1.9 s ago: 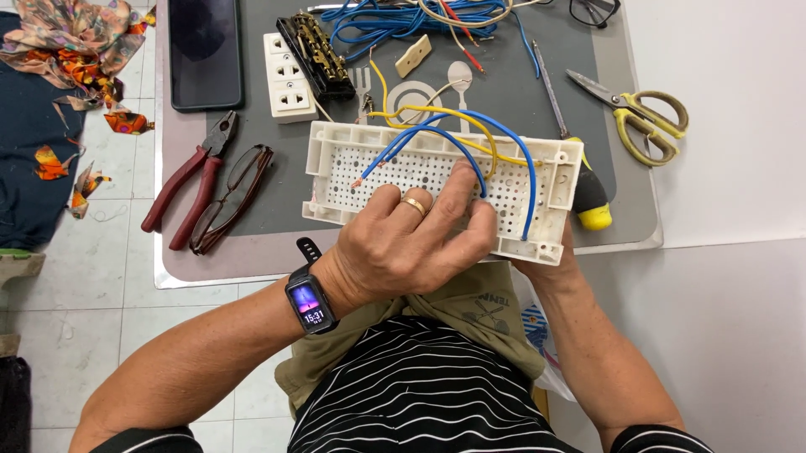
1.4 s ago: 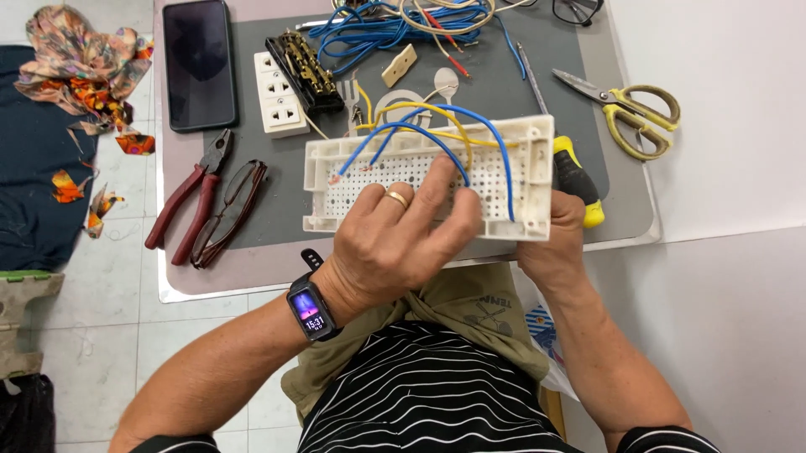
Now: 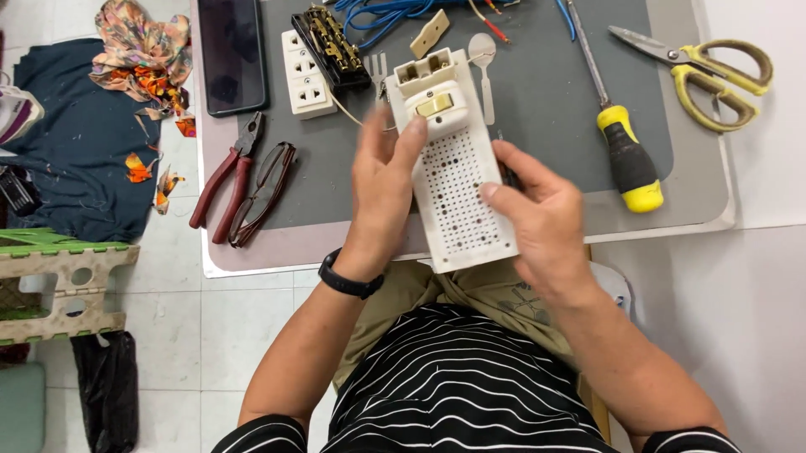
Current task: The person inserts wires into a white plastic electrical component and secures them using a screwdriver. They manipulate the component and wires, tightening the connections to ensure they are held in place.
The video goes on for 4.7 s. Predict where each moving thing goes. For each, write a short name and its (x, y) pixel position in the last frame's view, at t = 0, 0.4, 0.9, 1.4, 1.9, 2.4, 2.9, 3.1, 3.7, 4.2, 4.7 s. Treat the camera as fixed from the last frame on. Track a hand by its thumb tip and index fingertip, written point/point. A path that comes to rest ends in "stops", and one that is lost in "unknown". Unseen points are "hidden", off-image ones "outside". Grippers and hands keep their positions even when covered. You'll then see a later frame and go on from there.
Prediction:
white perforated switch board with wires: (451, 161) (468, 167) (477, 165) (480, 164) (480, 169) (477, 174) (476, 177) (477, 176) (466, 187) (461, 189) (459, 188)
small black screwdriver: (506, 171) (506, 171) (506, 171) (506, 171) (506, 171) (506, 171) (506, 171) (506, 171) (533, 179) (513, 158) (513, 160)
left hand: (412, 120)/(406, 108) (434, 137)/(432, 103) (438, 124)/(435, 102) (427, 126)/(448, 75) (439, 133)/(448, 99) (440, 140)/(448, 109) (441, 142)/(450, 112) (445, 137)/(458, 115) (430, 150)/(443, 111) (428, 156)/(438, 118) (432, 166)/(441, 137)
right hand: (481, 191)/(495, 145) (503, 186)/(509, 147) (518, 175)/(510, 147) (525, 166)/(513, 141) (520, 183)/(513, 153) (515, 192)/(510, 158) (511, 199)/(507, 163) (510, 197)/(506, 161) (529, 180)/(529, 162) (499, 159)/(490, 150) (496, 162)/(489, 154)

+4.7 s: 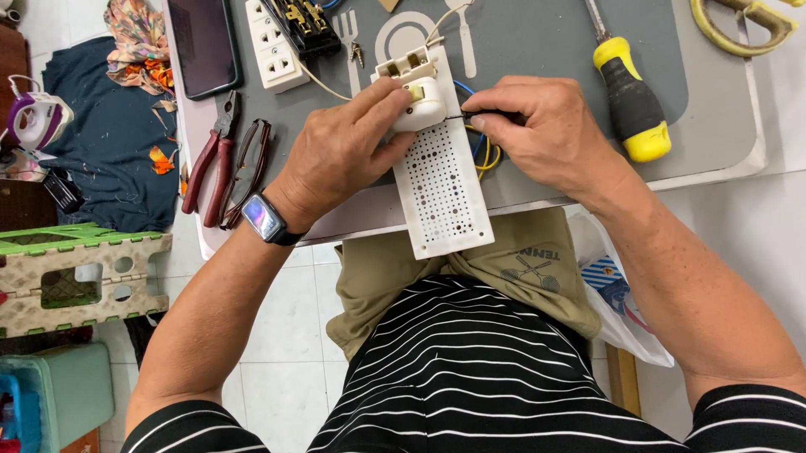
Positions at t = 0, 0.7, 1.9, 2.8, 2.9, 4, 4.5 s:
small black screwdriver: (491, 115) (490, 115) (502, 114) (540, 75) (516, 71) (378, 95) (366, 103)
right hand: (473, 118)/(464, 110) (478, 114)/(464, 107) (480, 115)/(466, 110) (526, 71)/(520, 71) (519, 66)/(504, 55) (418, 71)/(433, 76) (415, 64)/(428, 60)

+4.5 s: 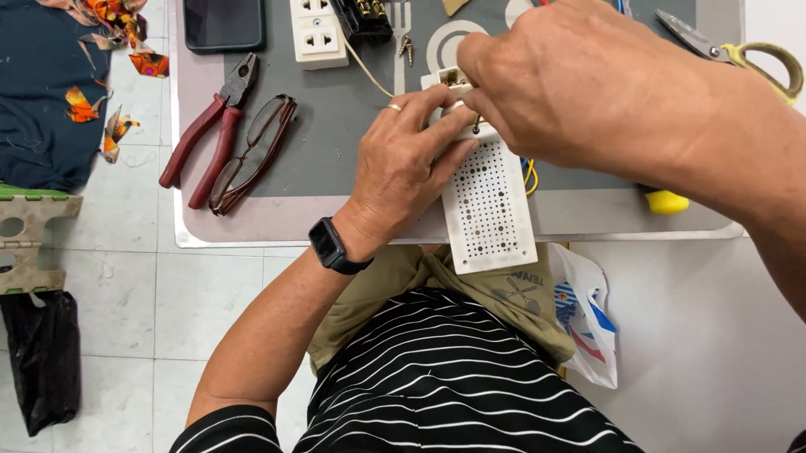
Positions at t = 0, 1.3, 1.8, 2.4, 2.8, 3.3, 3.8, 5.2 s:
white perforated switch board with wires: (484, 174) (479, 168) (476, 169) (474, 167) (470, 165) stops
small black screwdriver: (479, 121) (477, 120) (485, 113) (482, 111) (486, 110) (496, 109) (488, 117) (479, 119)
left hand: (472, 133)/(469, 116) (473, 138)/(465, 107) (467, 137)/(462, 107) (458, 135)/(459, 103) (461, 134)/(459, 109) (460, 134)/(455, 114) (461, 134)/(456, 114) (460, 140)/(450, 101)
right hand: (505, 86)/(517, 85) (528, 90)/(521, 91) (489, 95)/(526, 70) (481, 94)/(529, 65) (480, 85)/(532, 75) (483, 120)/(549, 80) (493, 114)/(536, 89) (489, 104)/(528, 78)

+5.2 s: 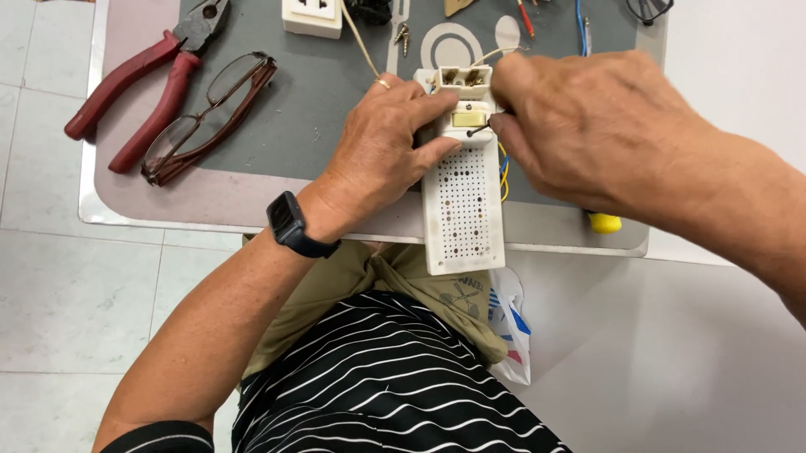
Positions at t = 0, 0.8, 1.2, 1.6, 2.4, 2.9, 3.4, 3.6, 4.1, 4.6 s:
small black screwdriver: (486, 126) (477, 131) (476, 132) (478, 133) (479, 132) (537, 83) (531, 94) (531, 92) (511, 96) (485, 99)
left hand: (459, 143)/(457, 103) (460, 141)/(452, 120) (462, 140)/(452, 122) (460, 140)/(438, 136) (462, 142)/(444, 132) (458, 149)/(458, 102) (464, 145)/(466, 99) stops
right hand: (498, 113)/(538, 96) (486, 117)/(516, 88) (478, 120)/(538, 103) (474, 113)/(537, 106) (483, 118)/(532, 103) (536, 86)/(551, 85) (531, 93)/(525, 90) (531, 92)/(527, 93) (519, 86)/(542, 97) (512, 83)/(531, 78)

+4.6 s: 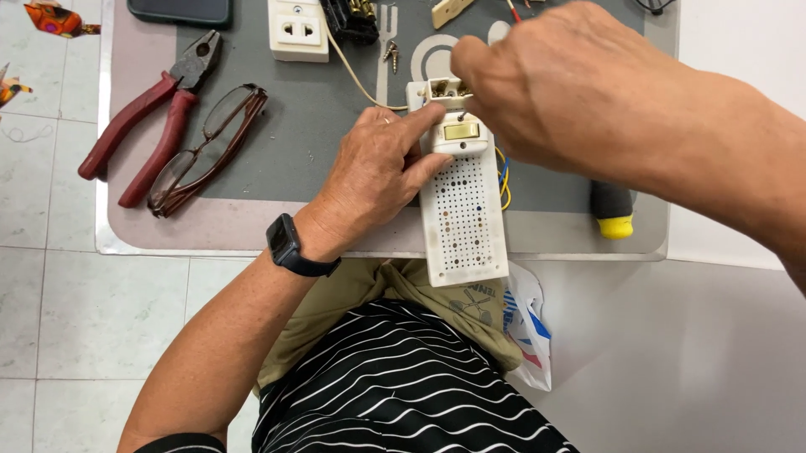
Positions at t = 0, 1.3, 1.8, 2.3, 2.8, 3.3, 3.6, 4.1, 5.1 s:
small black screwdriver: (467, 113) (488, 102) (495, 101) (487, 110) hidden hidden hidden (474, 113) (482, 82)
left hand: (450, 158)/(450, 118) (450, 160)/(443, 130) (451, 158)/(442, 126) (452, 160)/(444, 127) (466, 114)/(460, 124) (473, 113)/(453, 132) (466, 114)/(481, 119) (442, 168)/(434, 101) (451, 154)/(439, 120)
right hand: (494, 95)/(512, 89) (501, 73)/(567, 103) (478, 103)/(543, 107) (512, 97)/(537, 85) (475, 87)/(532, 98) (477, 101)/(521, 71) (455, 104)/(523, 77) (478, 86)/(520, 85) (476, 64)/(528, 75)

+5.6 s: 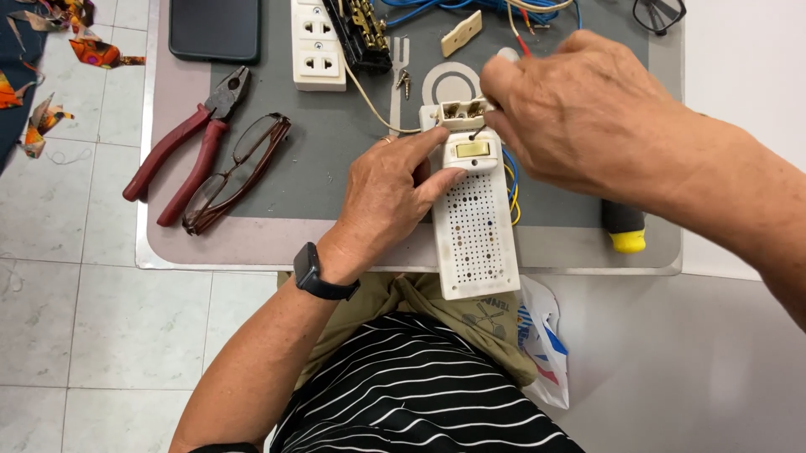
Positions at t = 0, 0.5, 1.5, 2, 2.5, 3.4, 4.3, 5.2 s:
white perforated switch board with wires: (474, 199) (472, 200) (475, 203) (475, 203) (475, 203) (475, 203) (475, 203) (526, 136)
small black screwdriver: (482, 126) (478, 125) (552, 126) (550, 97) stops
cream plastic fuse cover: (461, 34) (461, 34) (472, 20) (490, 105) (482, 108) (472, 100) (472, 110) (534, 24)
left hand: (458, 171)/(448, 134) (460, 171)/(454, 135) (462, 32)/(452, 40) (485, 125)/(504, 94) (472, 114)/(494, 89) (466, 108)/(486, 82) (454, 122)/(474, 102) (506, 52)/(537, 8)
right hand: (494, 104)/(524, 96) (479, 95)/(525, 93) (552, 150)/(554, 136) (521, 105)/(505, 100) (503, 96)/(481, 112) (484, 130)/(479, 94) (495, 108)/(481, 89) (552, 206)/(548, 149)

